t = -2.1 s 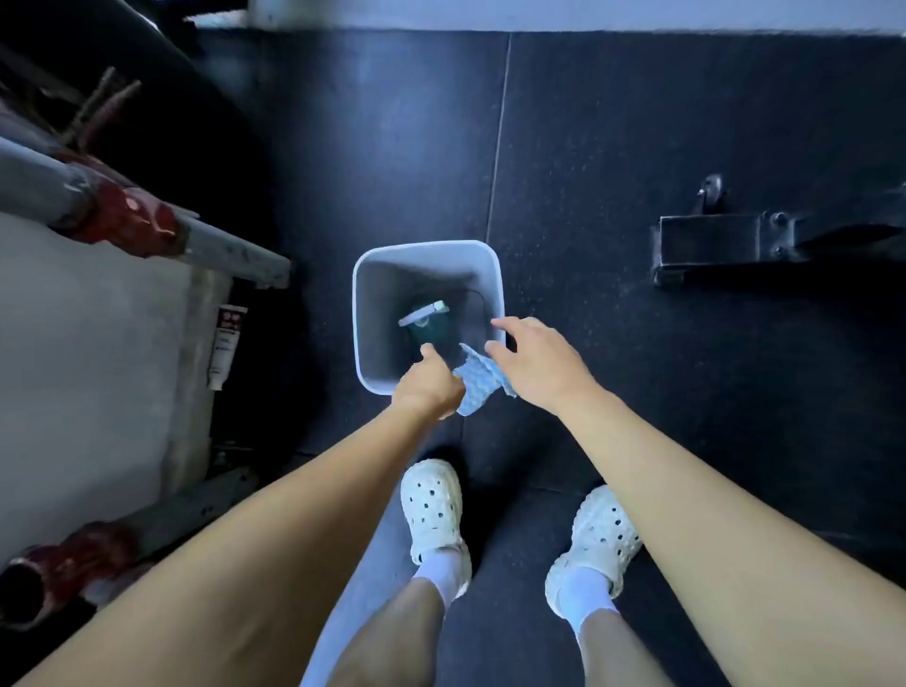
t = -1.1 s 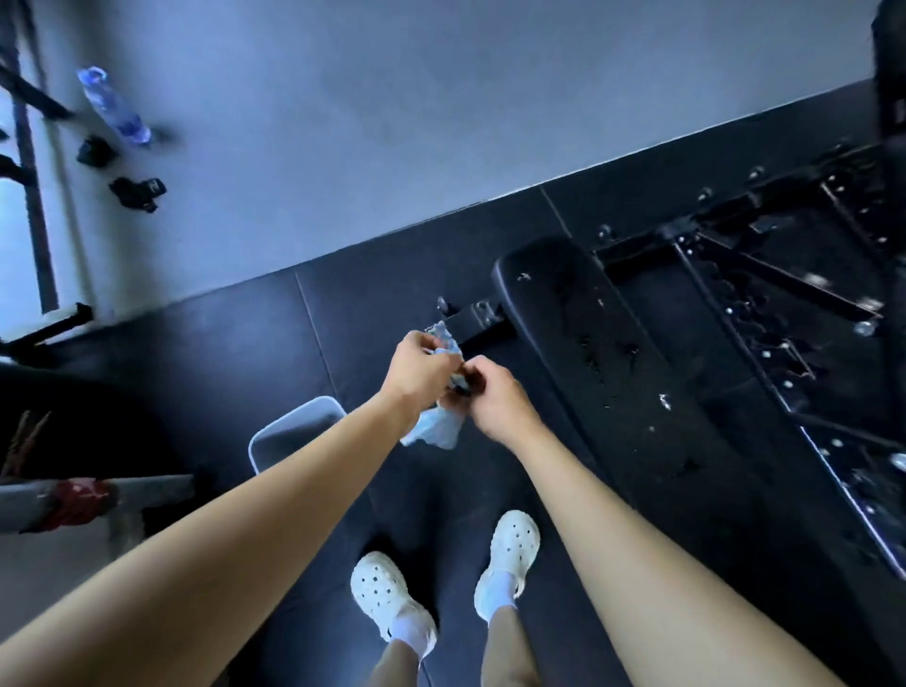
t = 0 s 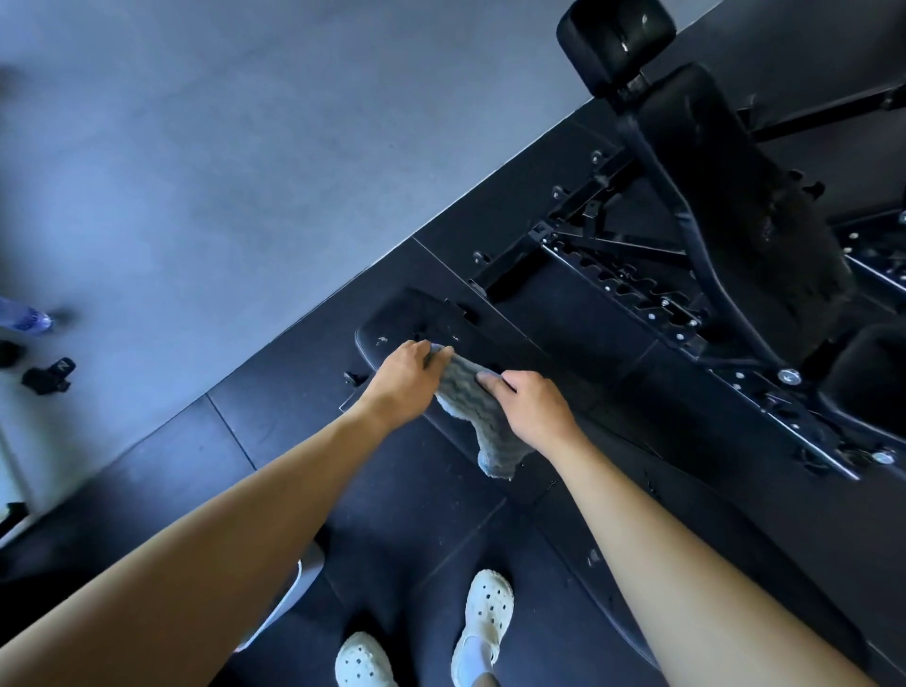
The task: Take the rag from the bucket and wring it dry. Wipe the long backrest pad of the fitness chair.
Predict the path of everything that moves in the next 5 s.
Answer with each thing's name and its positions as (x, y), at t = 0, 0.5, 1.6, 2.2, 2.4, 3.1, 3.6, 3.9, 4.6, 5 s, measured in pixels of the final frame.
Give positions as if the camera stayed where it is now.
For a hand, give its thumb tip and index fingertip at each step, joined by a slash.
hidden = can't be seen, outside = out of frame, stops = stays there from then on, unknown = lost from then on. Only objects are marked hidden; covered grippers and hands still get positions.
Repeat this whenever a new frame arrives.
blue striped cleaning rag: (478, 409) (529, 429) outside outside (810, 682) (776, 648) (803, 672) (805, 655) (745, 648) (750, 636)
left hand: (450, 346)/(437, 376) (511, 402)/(497, 397) (706, 662)/(724, 648) outside outside outside/(694, 684) outside outside outside/(688, 677) outside/(644, 660)
right hand: (484, 373)/(516, 406) (529, 428)/(559, 437) outside outside outside/(797, 679) (763, 667)/(747, 627) outside/(768, 649) (801, 679)/(787, 646) (724, 671)/(715, 634) (721, 655)/(722, 616)

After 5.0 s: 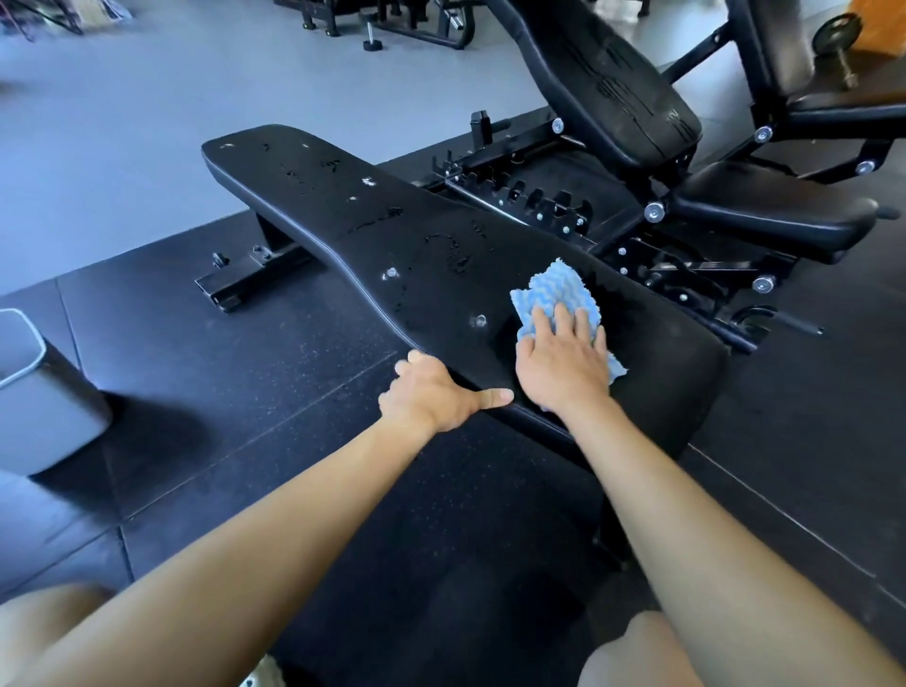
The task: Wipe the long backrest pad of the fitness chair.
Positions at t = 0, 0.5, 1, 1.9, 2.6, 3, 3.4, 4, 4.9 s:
blue striped cleaning rag: (563, 314) (534, 314) (488, 318) (496, 311) (475, 370) (458, 344) (451, 331) (596, 367) (640, 347)
left hand: (514, 395)/(432, 371) (501, 396)/(424, 357) (450, 377)/(413, 352) (388, 364)/(419, 340) (384, 371)/(417, 347) (389, 399)/(413, 346) (389, 363)/(405, 352) (517, 367)/(515, 353) (542, 356)/(525, 355)
right hand: (527, 342)/(535, 311) (505, 337)/(520, 305) (459, 352)/(467, 316) (473, 327)/(478, 299) (495, 424)/(467, 391) (452, 388)/(441, 351) (432, 345)/(431, 313) (579, 385)/(589, 347) (627, 347)/(653, 322)

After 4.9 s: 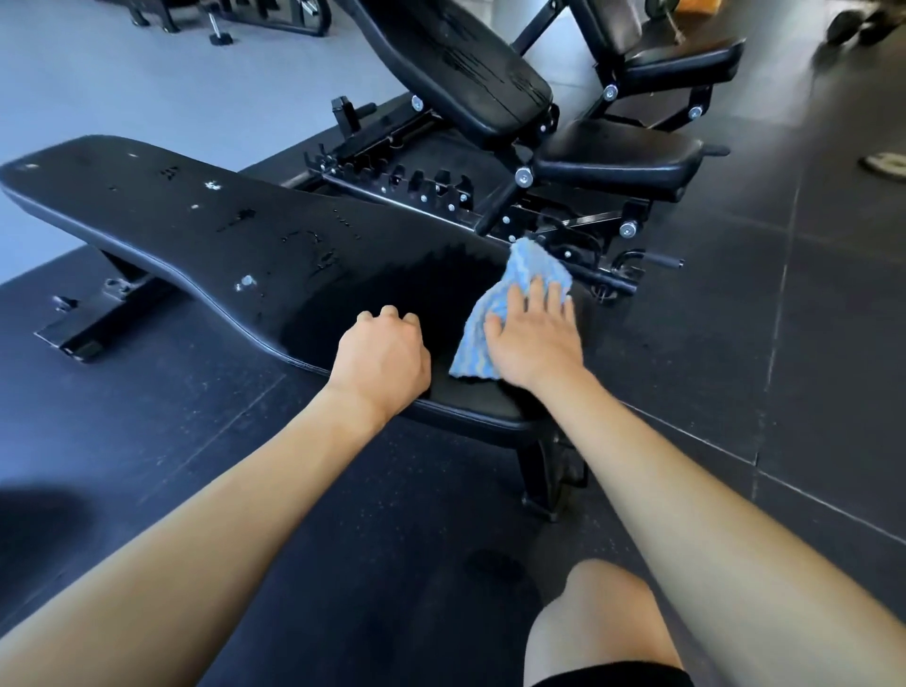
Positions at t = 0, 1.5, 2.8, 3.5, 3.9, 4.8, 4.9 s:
blue striped cleaning rag: (511, 309) (510, 281) (513, 298) (425, 274) (429, 266) (442, 242) (418, 239)
left hand: (415, 338)/(398, 340) (449, 343)/(443, 322) (430, 348)/(439, 323) (336, 286)/(352, 284) (324, 281)/(338, 282) (332, 278)/(336, 280) (337, 278)/(342, 279)
right hand: (496, 312)/(520, 283) (492, 287)/(517, 264) (501, 310)/(522, 279) (398, 285)/(428, 259) (407, 272)/(441, 251) (435, 228)/(460, 218) (412, 227)/(440, 219)

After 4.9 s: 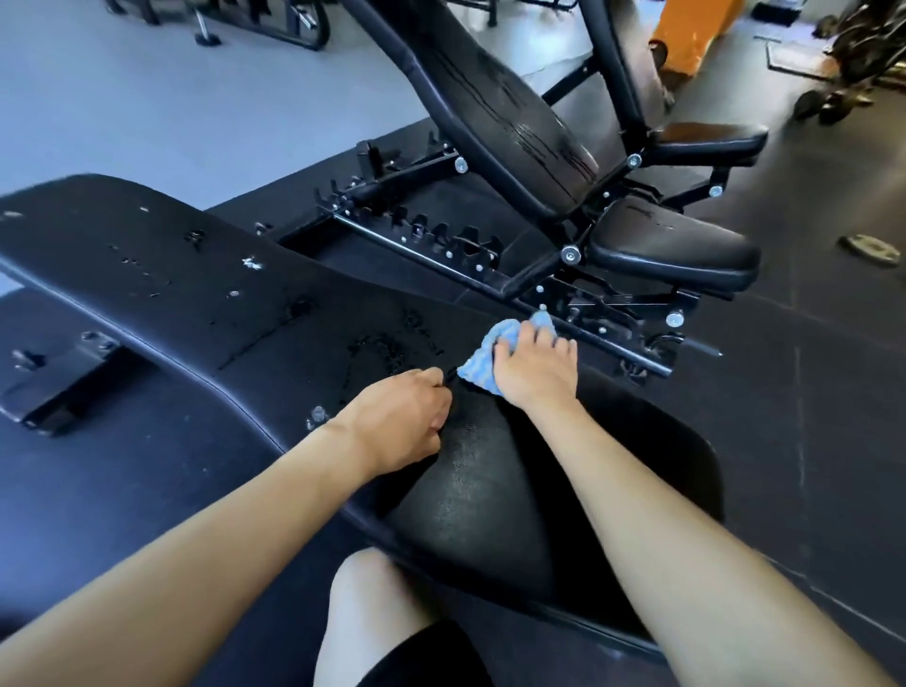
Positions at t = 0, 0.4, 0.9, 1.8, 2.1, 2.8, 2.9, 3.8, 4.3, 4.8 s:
blue striped cleaning rag: (503, 353) (534, 360) (528, 360) (426, 379) (373, 403) (309, 437) (350, 399) (290, 436) (298, 434) (285, 430)
left hand: (437, 424)/(441, 423) (438, 428)/(438, 427) (447, 421)/(444, 412) (263, 410)/(267, 392) (254, 416)/(249, 402) (237, 428)/(249, 392) (237, 434)/(250, 392) (218, 455)/(226, 389) (199, 450)/(223, 385) (237, 441)/(228, 409)
right hand: (502, 344)/(524, 329) (528, 357)/(544, 332) (531, 357)/(554, 333) (430, 386)/(439, 354) (362, 416)/(387, 378) (315, 441)/(310, 398) (360, 409)/(353, 374) (283, 467)/(299, 409) (290, 482)/(297, 420) (281, 483)/(291, 415)

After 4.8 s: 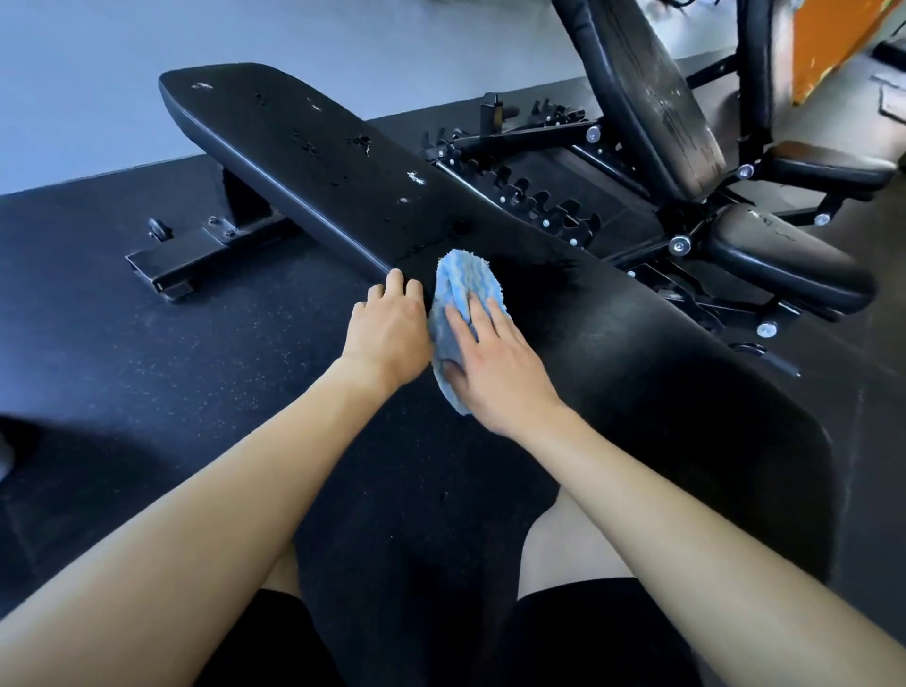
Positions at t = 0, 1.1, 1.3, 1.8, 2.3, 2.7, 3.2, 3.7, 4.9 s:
blue striped cleaning rag: (464, 323) (517, 363) (581, 336) (509, 303) (462, 265) (415, 266) (388, 268) (379, 277) (431, 252)
left hand: (416, 324)/(408, 296) (420, 325)/(406, 300) (420, 318)/(407, 307) (423, 308)/(408, 295) (396, 287)/(407, 288) (369, 270)/(369, 284) (323, 276)/(325, 287) (325, 265)/(328, 279) (418, 232)/(415, 247)
right hand: (455, 366)/(468, 312) (516, 372)/(526, 331) (583, 345)/(590, 315) (517, 309)/(515, 277) (475, 273)/(472, 262) (424, 273)/(403, 247) (389, 297)/(373, 251) (396, 314)/(372, 289) (432, 259)/(421, 236)

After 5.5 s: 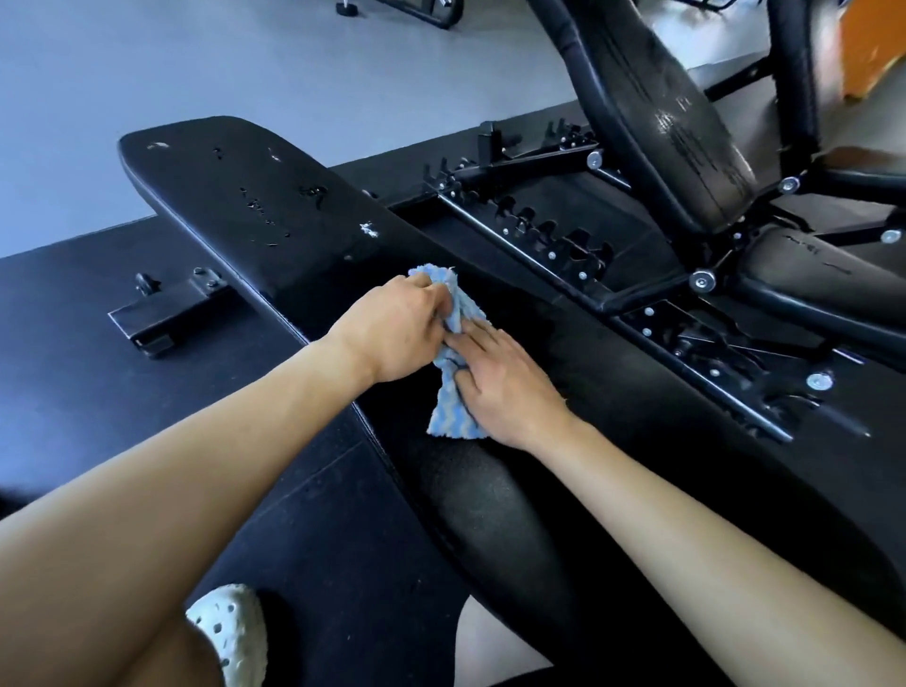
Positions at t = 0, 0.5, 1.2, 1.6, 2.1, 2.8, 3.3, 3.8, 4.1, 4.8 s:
blue striped cleaning rag: (454, 348) (533, 347) (606, 368) (534, 314) (467, 334) (494, 327) (535, 330) (503, 314) (462, 292) (412, 258)
left hand: (433, 321)/(443, 315) (486, 354)/(497, 335) (507, 355)/(510, 330) (497, 358)/(504, 337) (440, 332)/(446, 327) (430, 320)/(435, 310) (446, 311)/(452, 302) (429, 317)/(436, 307) (407, 322)/(415, 310) (361, 265)/(374, 264)
right hand: (460, 363)/(445, 328) (535, 365)/(538, 327) (625, 353)/(638, 357) (526, 335)/(536, 308) (467, 355)/(467, 312) (497, 346)/(500, 305) (546, 318)/(562, 312) (507, 301)/(536, 295) (467, 277)/(498, 278) (413, 246)/(441, 246)

